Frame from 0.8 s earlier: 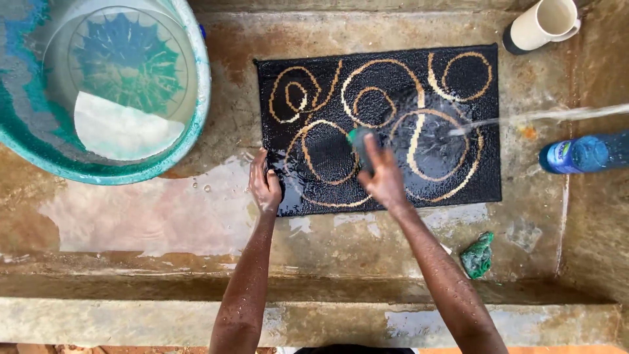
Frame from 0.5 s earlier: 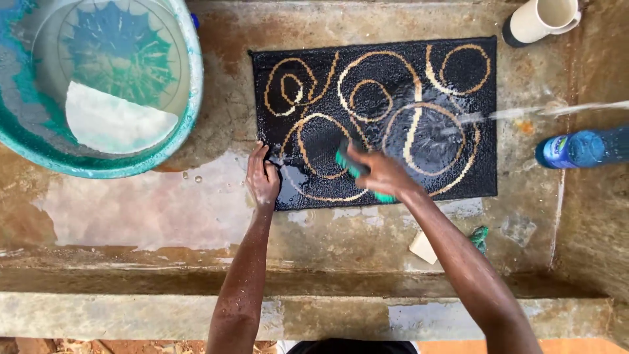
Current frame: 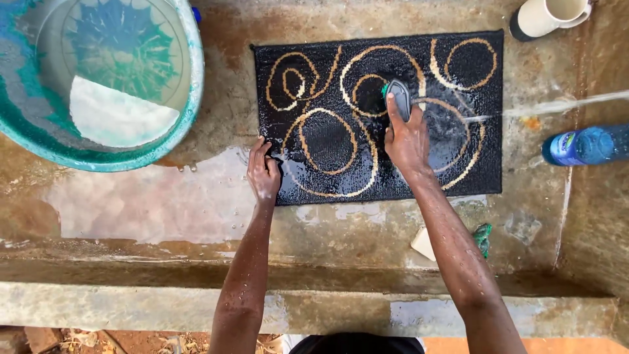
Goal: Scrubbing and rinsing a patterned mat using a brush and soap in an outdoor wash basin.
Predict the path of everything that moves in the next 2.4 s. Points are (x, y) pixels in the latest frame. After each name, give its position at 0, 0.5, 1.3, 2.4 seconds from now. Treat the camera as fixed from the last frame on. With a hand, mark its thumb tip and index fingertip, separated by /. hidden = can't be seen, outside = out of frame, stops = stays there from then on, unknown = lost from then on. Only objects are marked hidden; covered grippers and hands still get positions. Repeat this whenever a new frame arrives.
left hand: (265, 159)/(268, 144) (265, 161)/(269, 147) (264, 164)/(268, 149) (255, 162)/(232, 142)
right hand: (388, 136)/(390, 99) (355, 141)/(359, 133) (360, 128)/(360, 125) (263, 150)/(258, 129)

